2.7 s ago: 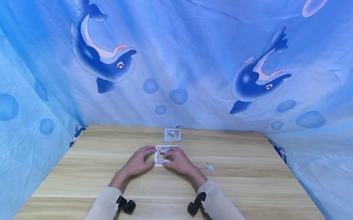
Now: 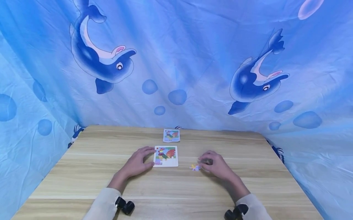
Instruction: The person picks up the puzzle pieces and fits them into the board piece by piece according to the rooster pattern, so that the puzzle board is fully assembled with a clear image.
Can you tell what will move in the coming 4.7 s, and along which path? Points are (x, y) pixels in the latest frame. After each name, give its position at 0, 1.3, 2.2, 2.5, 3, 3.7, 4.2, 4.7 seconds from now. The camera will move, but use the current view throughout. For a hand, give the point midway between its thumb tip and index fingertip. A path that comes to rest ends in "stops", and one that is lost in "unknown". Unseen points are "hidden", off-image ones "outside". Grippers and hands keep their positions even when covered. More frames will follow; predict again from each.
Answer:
yellow and lilac edge puzzle piece: (195, 167) (195, 167) (186, 162) (174, 160) (166, 161) stops
right hand: (195, 165) (194, 171) (184, 163) (174, 162) (165, 162) (164, 163) stops

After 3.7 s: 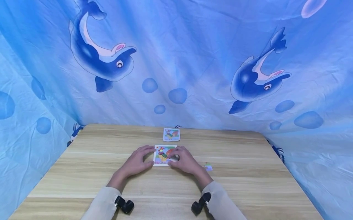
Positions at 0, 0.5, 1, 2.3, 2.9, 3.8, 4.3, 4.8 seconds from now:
blue and green corner puzzle piece: (208, 167) (208, 167) (208, 167) (208, 167) (208, 167) (196, 161) (180, 160) (172, 160)
right hand: (164, 163) (162, 162) (161, 162) (207, 167) (207, 169) (195, 163) (179, 162) (171, 163)

